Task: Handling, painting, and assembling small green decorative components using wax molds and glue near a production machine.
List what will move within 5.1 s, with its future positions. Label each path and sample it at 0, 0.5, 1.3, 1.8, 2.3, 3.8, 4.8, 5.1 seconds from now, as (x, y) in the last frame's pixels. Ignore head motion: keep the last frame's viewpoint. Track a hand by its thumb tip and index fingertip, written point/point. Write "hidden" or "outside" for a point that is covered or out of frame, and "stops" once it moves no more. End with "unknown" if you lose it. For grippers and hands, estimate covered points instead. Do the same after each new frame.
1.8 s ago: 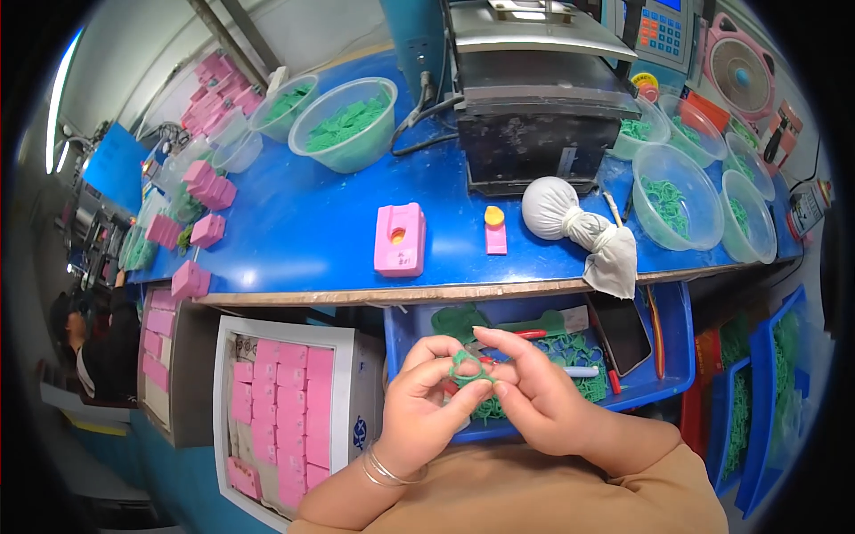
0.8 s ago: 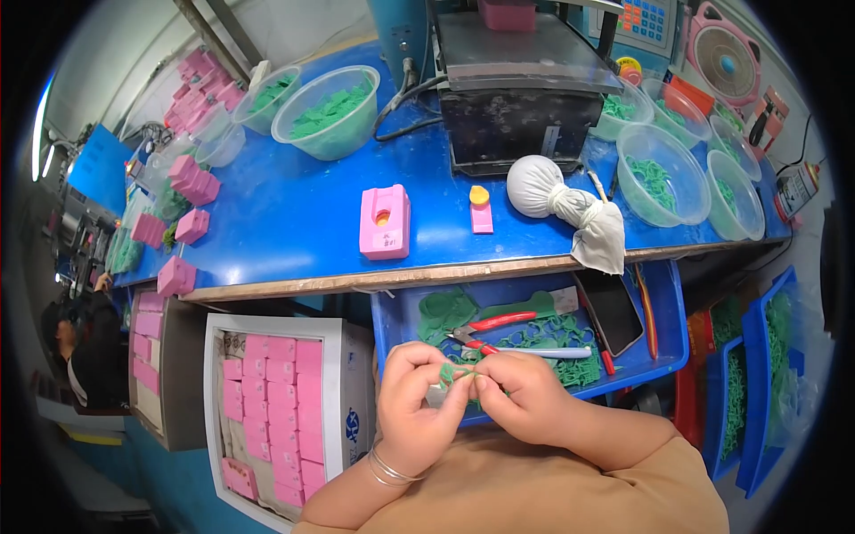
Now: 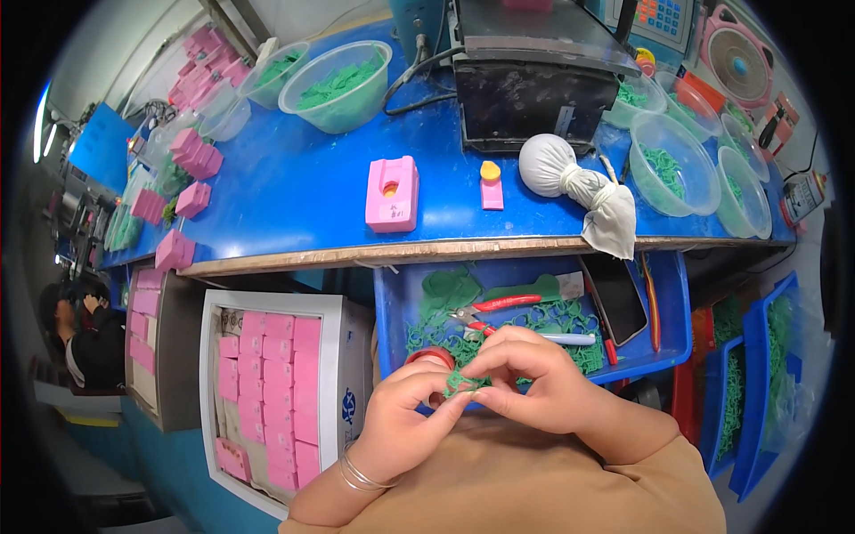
small green wax ring: (464, 383) (469, 403) (474, 396) (478, 395) (478, 396) (400, 361) (431, 362) (444, 386)
wooden-handled craft knife: (609, 170) (609, 170) (609, 170) (609, 170) (609, 170) (609, 170) (615, 189) (618, 197)
left hand: (464, 397)/(465, 383) (452, 410)/(456, 392) (463, 410)/(461, 396) (465, 412)/(464, 397) (464, 411)/(465, 396) (411, 368)/(395, 361) (434, 379)/(441, 358) (442, 385)/(455, 366)
right hand: (479, 395)/(473, 377) (485, 403)/(479, 392) (482, 392)/(479, 383) (485, 388)/(479, 380) (486, 390)/(481, 379) (538, 310)/(548, 311) (636, 259)/(630, 216) (631, 250)/(629, 231)

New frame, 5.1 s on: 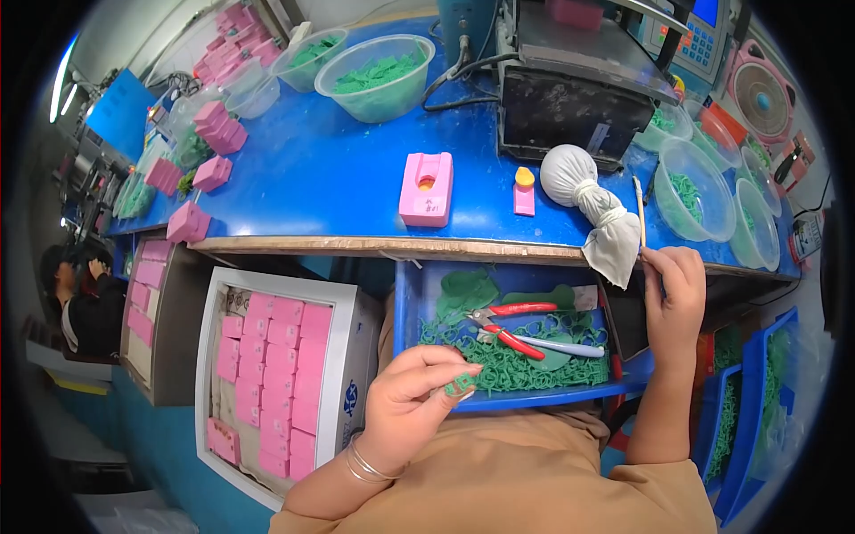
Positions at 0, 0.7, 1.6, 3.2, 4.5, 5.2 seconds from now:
small green wax ring: (460, 384) (468, 389) (462, 385) (481, 400) stops
wooden-handled craft knife: (641, 216) (655, 284) (610, 308) (576, 414) (573, 411) (572, 409)
left hand: (457, 383)/(474, 365) (457, 392)/(481, 368) (457, 385)/(479, 358) (464, 412)/(490, 371) stops
right hand: (648, 268)/(648, 250) (669, 306)/(679, 301) (560, 299)/(558, 291) (513, 414)/(523, 400) stops

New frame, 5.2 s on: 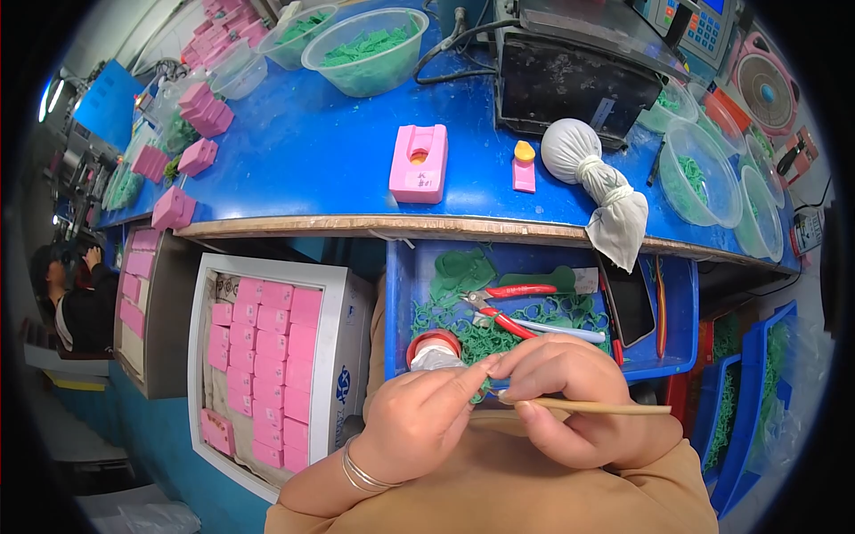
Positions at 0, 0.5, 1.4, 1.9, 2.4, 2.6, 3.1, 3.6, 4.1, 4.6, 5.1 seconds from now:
small green wax ring: (481, 390) (480, 392) (472, 388) (466, 373) (496, 389) (495, 392) (496, 396) (478, 382) stops
wooden-handled craft knife: (581, 406) (583, 411) (590, 407) (527, 405) (567, 395) (564, 395) (564, 393) (555, 454) (553, 448) stops
left hand: (460, 400)/(489, 357) (461, 395)/(486, 363) (481, 394)/(489, 369) (481, 385)/(496, 379) (477, 410)/(463, 366) (476, 413)/(471, 374) (479, 419)/(475, 384) (471, 398)/(451, 370) (477, 396)/(453, 372) (478, 398)/(454, 374) (474, 406)/(461, 376)
right hand: (515, 408)/(520, 394) (518, 413)/(522, 393) (529, 401)/(523, 382) (502, 397)/(509, 387) (525, 403)/(537, 390) (523, 408)/(534, 395) (516, 406)/(528, 389) (517, 439)/(508, 432) (517, 432)/(504, 426) (511, 433)/(500, 421) (521, 437)/(510, 424)

